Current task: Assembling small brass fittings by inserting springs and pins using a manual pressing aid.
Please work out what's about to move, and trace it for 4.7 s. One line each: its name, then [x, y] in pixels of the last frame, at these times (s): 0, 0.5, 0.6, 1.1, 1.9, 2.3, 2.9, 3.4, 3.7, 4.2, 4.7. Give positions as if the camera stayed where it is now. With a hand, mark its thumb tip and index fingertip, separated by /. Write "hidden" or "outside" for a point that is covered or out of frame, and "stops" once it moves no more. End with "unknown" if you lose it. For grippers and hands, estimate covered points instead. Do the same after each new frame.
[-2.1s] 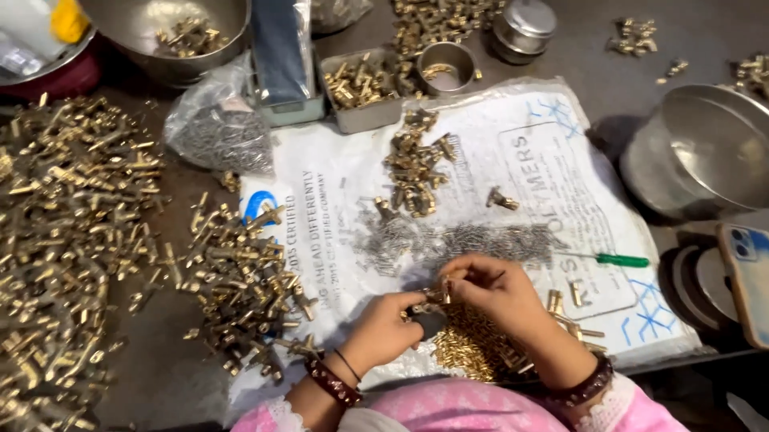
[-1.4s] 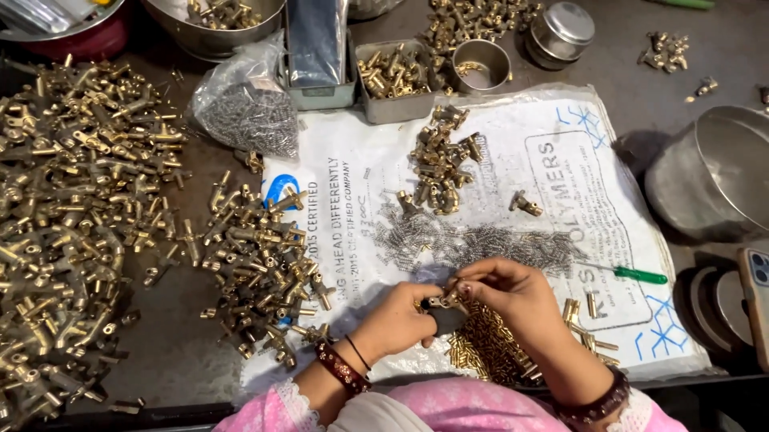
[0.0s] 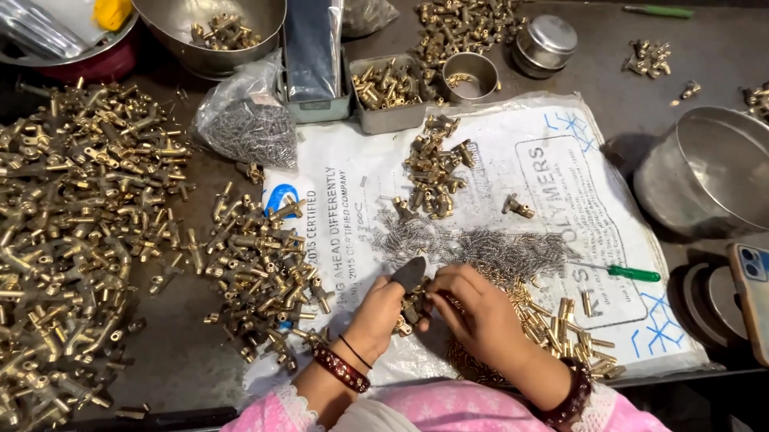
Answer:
brass fitting body: [410, 312] [424, 294] [421, 301] [406, 268] [418, 292] [355, 283] hidden hidden hidden hidden hidden
brass fitting body: hidden hidden hidden hidden hidden hidden [377, 279] [450, 350] [458, 353] [415, 320] [412, 319]
small brass T-piece: [518, 208] [519, 208] [519, 208] [423, 261] [438, 279] [376, 261] hidden hidden hidden hidden hidden
left hand: [414, 265]/[432, 286] [444, 303]/[448, 298] [449, 308]/[448, 308] [422, 278]/[429, 267] [425, 306]/[436, 270] [386, 285]/[379, 257] [387, 310]/[389, 274] [446, 383]/[457, 346] [459, 378]/[480, 356] [418, 293]/[432, 310] [410, 290]/[428, 313]
right hand: [434, 300]/[436, 288] [504, 217]/[509, 205] [517, 214]/[519, 197] [473, 208]/[469, 194] [455, 282]/[452, 268] [529, 278]/[521, 263] [598, 316]/[604, 306] [508, 357]/[496, 342] [487, 336]/[471, 325] [479, 285]/[471, 274] [445, 295]/[444, 286]

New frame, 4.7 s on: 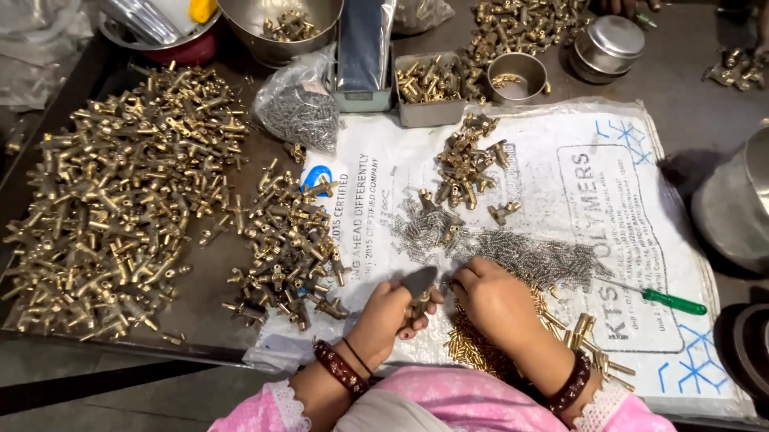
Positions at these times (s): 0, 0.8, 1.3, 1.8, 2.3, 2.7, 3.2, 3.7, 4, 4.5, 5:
brass fitting body: [419, 305] [429, 306] [425, 317] [414, 289] [435, 307] hidden hidden hidden hidden hidden hidden
brass fitting body: hidden hidden hidden hidden hidden [427, 295] [447, 301] [452, 310] [436, 336] [422, 304] [425, 303]
left hand: [422, 278]/[437, 303] [427, 287]/[440, 294] [429, 293]/[435, 303] [418, 264]/[434, 253] [444, 319]/[452, 295] [442, 309]/[451, 297] [453, 318]/[472, 307] [447, 328]/[471, 317] [454, 319]/[463, 320] [426, 268]/[440, 297] [422, 269]/[437, 282]
right hand: [458, 290]/[459, 281] [442, 299]/[446, 286] [453, 243]/[459, 230] [453, 273]/[451, 260] [460, 298]/[456, 286] [555, 285]/[554, 271] [583, 321]/[592, 313] [482, 296]/[474, 284] [465, 311]/[461, 295] [453, 288]/[452, 280] [440, 294]/[438, 281]

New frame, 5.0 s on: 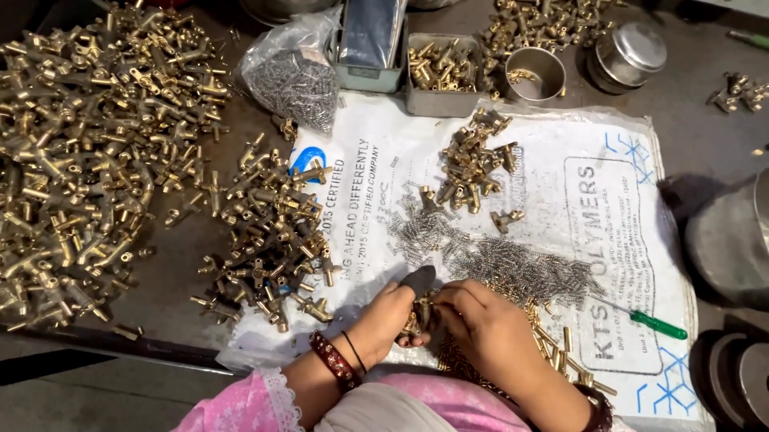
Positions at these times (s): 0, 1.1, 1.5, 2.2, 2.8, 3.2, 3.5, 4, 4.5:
brass fitting body: hidden hidden hidden [427, 298] [434, 312] [412, 324] [413, 314] [402, 318] [409, 326]
small brass T-piece: [506, 221] [497, 195] hidden hidden hidden hidden hidden hidden hidden
left hand: [420, 280]/[433, 294] [433, 290]/[443, 278] [433, 310]/[444, 292] [430, 319]/[453, 302] [436, 331]/[451, 313] [435, 293]/[444, 310] [423, 283]/[433, 306] [408, 277]/[425, 291] [424, 288]/[438, 300]
right hand: [442, 313]/[441, 299] [498, 208]/[491, 194] [481, 247]/[476, 231] [569, 344]/[577, 332] [462, 302]/[456, 295] [473, 292]/[469, 281] [456, 299]/[460, 289] [436, 314]/[437, 301] [432, 311]/[439, 301]

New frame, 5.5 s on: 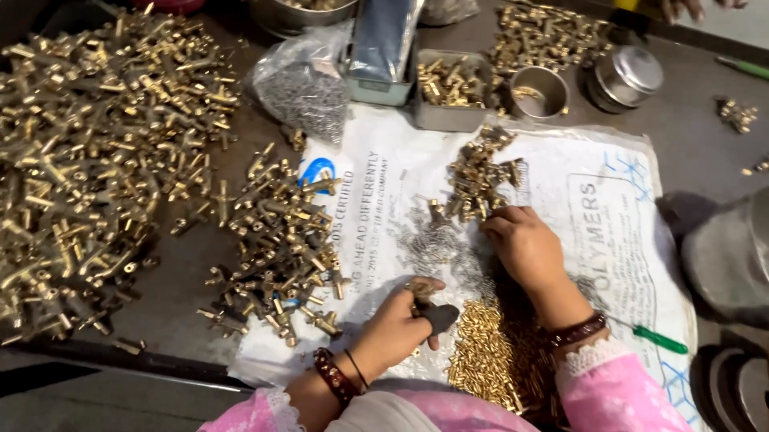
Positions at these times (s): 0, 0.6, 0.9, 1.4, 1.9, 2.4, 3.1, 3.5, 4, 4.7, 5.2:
brass fitting body: [419, 310] [435, 316] [437, 325] [323, 244] hidden hidden hidden hidden hidden hidden hidden
brass fitting body: hidden hidden hidden hidden hidden [460, 310] [463, 323] [439, 313] [420, 302] stops
small brass T-piece: [419, 289] [438, 307] [437, 319] [335, 231] hidden hidden hidden hidden hidden hidden hidden
left hand: [444, 312]/[446, 291] [448, 339]/[455, 317] [446, 343]/[454, 319] [332, 264]/[346, 222] [427, 308]/[445, 279] [453, 332]/[468, 304] [468, 340]/[469, 326] [451, 303]/[458, 320] [424, 270]/[436, 302] [430, 269]/[445, 300] [428, 272]/[440, 306]
right hand: [489, 233]/[485, 228] [461, 320]/[458, 306] [460, 339]/[458, 330] [560, 352]/[563, 336] [546, 360]/[551, 342] [526, 321]/[527, 302] [489, 322]/[492, 287] [509, 282]/[519, 254] [478, 303]/[475, 291] [455, 308]/[456, 289] [458, 303]/[458, 295]

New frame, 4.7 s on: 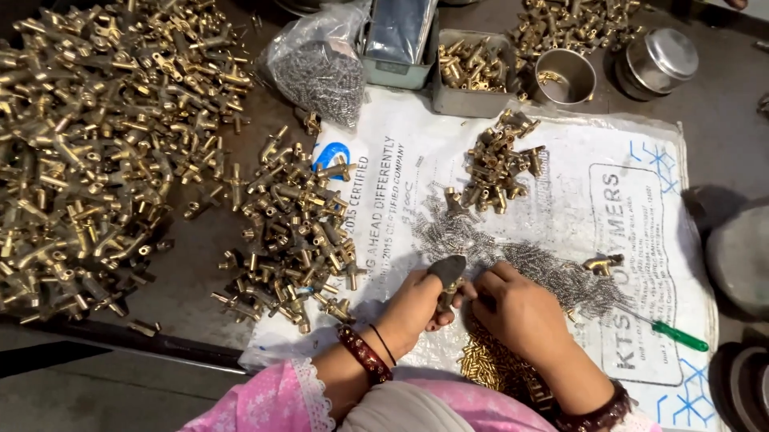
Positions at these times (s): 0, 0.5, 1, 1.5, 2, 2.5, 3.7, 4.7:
brass fitting body: [447, 298] [445, 301] [445, 300] [445, 319] [447, 305] [456, 307] [469, 318] [463, 308]
small brass T-piece: [603, 264] [603, 264] [603, 264] [603, 264] [603, 264] [603, 264] [603, 263] [475, 303]
left hand: [452, 265]/[468, 297] [450, 268]/[461, 302] [447, 277]/[460, 297] [454, 285]/[465, 302] [450, 271]/[464, 293] [453, 278]/[472, 299] [457, 302]/[481, 296] [469, 323]/[484, 302]
right hand: [476, 305]/[478, 285] [480, 300]/[480, 291] [485, 293]/[483, 283] [466, 321]/[471, 307] [466, 317]/[476, 299] [478, 306]/[478, 291] [614, 261]/[616, 249] [493, 306]/[489, 293]

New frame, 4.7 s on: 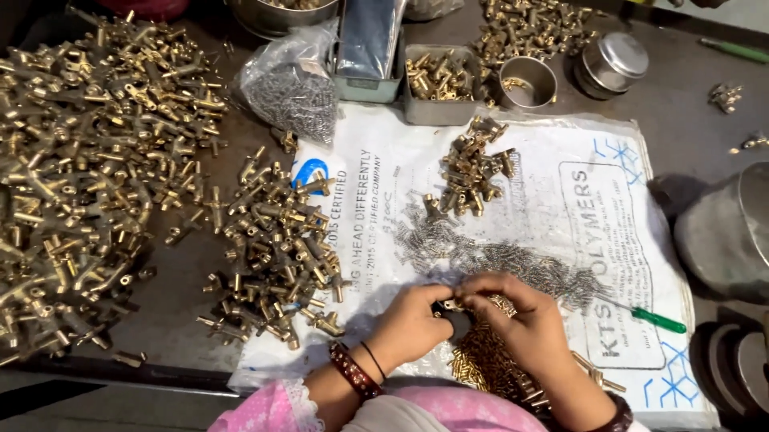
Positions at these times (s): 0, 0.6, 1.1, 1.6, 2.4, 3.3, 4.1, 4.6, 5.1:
brass fitting body: hidden [427, 275] [446, 299] [453, 306] [428, 303] [430, 322] [436, 324] [433, 303] [434, 301]
small brass T-piece: hidden hidden hidden hidden [574, 236] [574, 236] [568, 258] [511, 258] [453, 277]
left hand: [455, 320]/[467, 299] [433, 299]/[450, 272] [447, 321]/[463, 297] [475, 331]/[485, 308] [433, 267]/[447, 290] [435, 286]/[452, 299] [446, 282]/[453, 313] [453, 316]/[464, 288] [466, 307]/[466, 287]
right hand: [475, 301]/[470, 289] [579, 354]/[581, 340] [496, 298]/[490, 280] [484, 308]/[481, 276] [459, 298]/[463, 288] [459, 312]/[462, 299] [525, 259]/[525, 250] [526, 255]/[515, 237] [486, 253]/[492, 241]

